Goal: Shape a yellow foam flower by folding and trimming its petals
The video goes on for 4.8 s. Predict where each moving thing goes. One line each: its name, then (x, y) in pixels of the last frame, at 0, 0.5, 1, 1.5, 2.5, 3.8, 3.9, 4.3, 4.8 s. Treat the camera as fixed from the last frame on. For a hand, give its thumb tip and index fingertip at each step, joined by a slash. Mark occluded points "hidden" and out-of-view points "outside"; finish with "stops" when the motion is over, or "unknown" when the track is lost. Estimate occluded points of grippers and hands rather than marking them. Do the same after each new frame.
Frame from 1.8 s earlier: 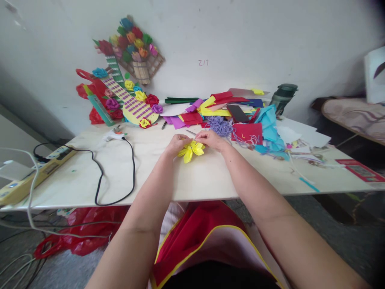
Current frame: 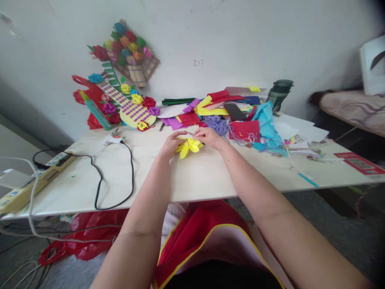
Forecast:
left hand: (186, 142)/(187, 134) (185, 143)/(189, 135) (191, 144)/(188, 143) stops

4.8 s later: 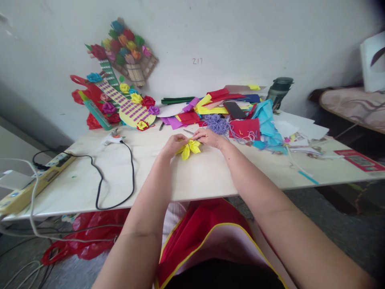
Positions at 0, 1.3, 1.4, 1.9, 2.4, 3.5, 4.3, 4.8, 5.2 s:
yellow foam flower: (189, 148) (189, 137) (189, 136) (188, 137) (187, 138) (186, 143) stops
thin wooden stick: hidden (196, 131) (196, 130) (195, 131) (194, 132) (190, 135) (191, 134) (191, 138) (193, 138)
left hand: (192, 141)/(188, 143) (184, 133)/(180, 129) (185, 132)/(183, 130) (190, 137)/(187, 136) (189, 138)/(181, 125) (186, 136)/(186, 137) (189, 138)/(185, 140) stops
right hand: (197, 141)/(191, 142) (194, 134)/(193, 135) (194, 133)/(193, 134) (193, 134)/(191, 135) (193, 134)/(191, 135) (191, 136)/(189, 138) (193, 136)/(188, 135) (192, 140)/(189, 138) (191, 139)/(191, 139)

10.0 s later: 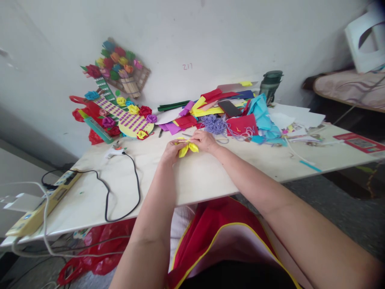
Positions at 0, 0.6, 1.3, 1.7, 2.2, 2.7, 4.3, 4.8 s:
yellow foam flower: (188, 148) (186, 144) (186, 147) (186, 147) (183, 143) (181, 143) (184, 140) (187, 139)
thin wooden stick: (188, 141) (189, 138) (189, 141) (190, 140) (191, 138) (199, 134) (195, 132) (195, 131)
left hand: (190, 144)/(186, 141) (187, 141)/(184, 140) (190, 144)/(186, 141) (188, 141)/(185, 141) (183, 137)/(181, 140) (180, 135)/(178, 139) (186, 139)/(181, 133) (189, 140)/(173, 128)
right hand: (190, 140)/(189, 142) (192, 139)/(188, 138) (193, 141)/(188, 141) (193, 141)/(188, 140) (194, 139)/(192, 138) (198, 136)/(197, 136) (194, 136)/(199, 139) (195, 136)/(200, 139)

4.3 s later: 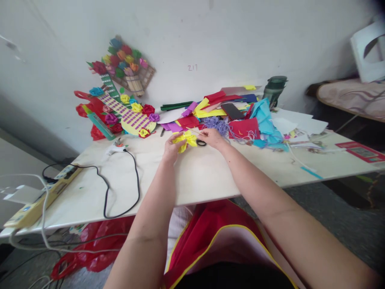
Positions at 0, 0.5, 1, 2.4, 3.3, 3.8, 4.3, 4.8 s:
yellow foam flower: (186, 140) (189, 139) (192, 144) (192, 152) (197, 151) stops
left hand: (188, 140)/(183, 133) (191, 140)/(175, 128) (186, 135)/(186, 135) (191, 143)/(189, 138) (192, 142)/(193, 141) (196, 145)/(193, 145) stops

